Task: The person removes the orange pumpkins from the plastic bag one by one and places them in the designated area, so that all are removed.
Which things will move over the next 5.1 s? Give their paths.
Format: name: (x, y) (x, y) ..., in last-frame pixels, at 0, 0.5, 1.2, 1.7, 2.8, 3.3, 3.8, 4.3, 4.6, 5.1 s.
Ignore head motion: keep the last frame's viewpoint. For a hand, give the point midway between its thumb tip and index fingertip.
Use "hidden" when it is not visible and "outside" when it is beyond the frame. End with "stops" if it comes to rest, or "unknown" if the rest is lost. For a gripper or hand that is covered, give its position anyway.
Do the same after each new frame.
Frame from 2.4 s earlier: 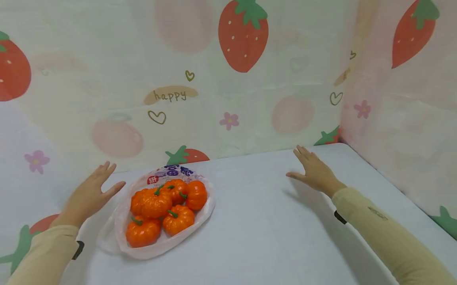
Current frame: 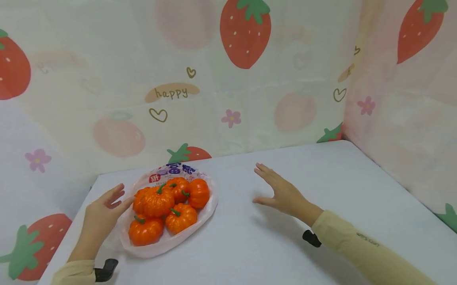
small orange pumpkin: (199, 193) (199, 193) (199, 193) (199, 193) (195, 194) (195, 194) (202, 187) (224, 173) (233, 173) (243, 173)
right hand: (250, 182) (235, 186) (220, 188) (205, 187) (191, 189) (192, 189) (199, 182) (221, 168) (231, 166) (240, 166)

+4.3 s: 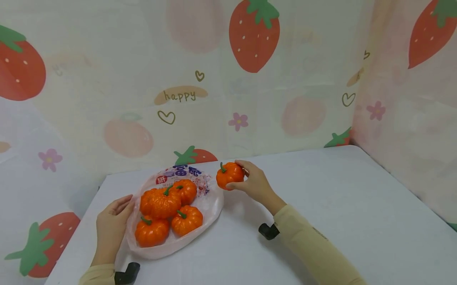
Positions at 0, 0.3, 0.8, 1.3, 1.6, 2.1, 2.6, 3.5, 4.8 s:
small orange pumpkin: (230, 176) (240, 176) (249, 176) (250, 177) (251, 178) (253, 180) stops
right hand: (228, 171) (238, 170) (247, 169) (248, 170) (249, 172) (252, 174) (253, 176) (243, 180) (181, 190)

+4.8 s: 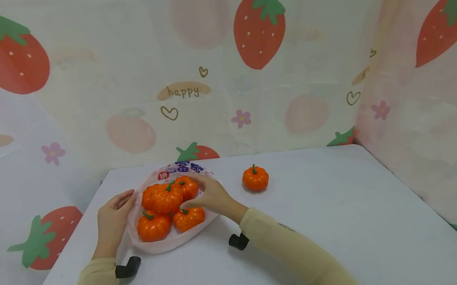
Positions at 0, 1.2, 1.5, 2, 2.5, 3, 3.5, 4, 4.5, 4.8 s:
small orange pumpkin: (166, 199) (167, 198) (166, 198) (170, 193) (198, 179) (233, 176) (262, 175) (283, 174) (292, 172) (294, 174)
right hand: (183, 186) (169, 190) (168, 190) (172, 185) (198, 174) (231, 171) (259, 170) (278, 169) (287, 167) (288, 168)

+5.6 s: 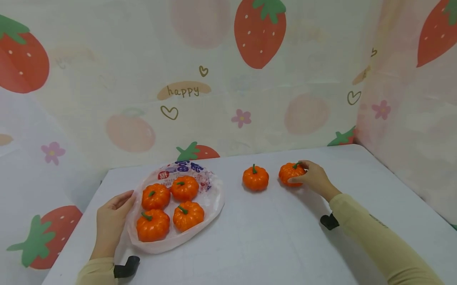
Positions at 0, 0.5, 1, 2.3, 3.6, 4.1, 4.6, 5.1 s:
small orange pumpkin: (189, 216) (189, 216) (189, 216) (189, 216) (187, 216) (193, 207) (229, 198) (261, 193)
right hand: (287, 169) (287, 169) (288, 164) (198, 191) (187, 208) (193, 198) (226, 190) (256, 185)

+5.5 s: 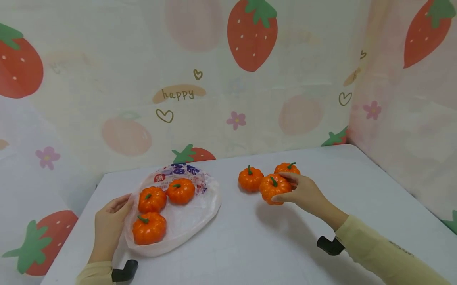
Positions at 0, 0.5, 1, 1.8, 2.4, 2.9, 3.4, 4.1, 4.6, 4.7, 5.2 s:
small orange pumpkin: (275, 189) (298, 183) (315, 177) (322, 170) stops
right hand: (269, 182) (289, 175) (305, 170) (316, 164) (313, 165) (314, 164) (302, 155) (233, 172) (203, 180) (199, 181) (188, 183)

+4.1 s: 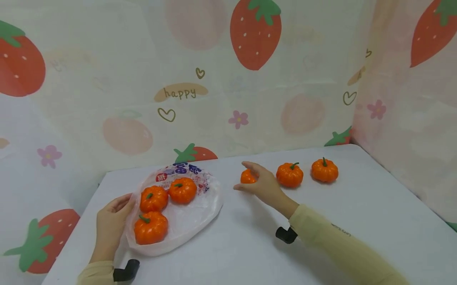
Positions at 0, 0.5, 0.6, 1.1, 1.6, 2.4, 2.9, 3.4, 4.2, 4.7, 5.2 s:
small orange pumpkin: (183, 191) (183, 191) (183, 191) (183, 191) (182, 191) (182, 191) (184, 192) (203, 199) (243, 209) (261, 214) (264, 215)
right hand: (235, 172) (205, 180) (200, 181) (190, 182) (185, 182) (183, 183) (186, 185) (204, 192) (242, 201) (258, 206) (261, 208)

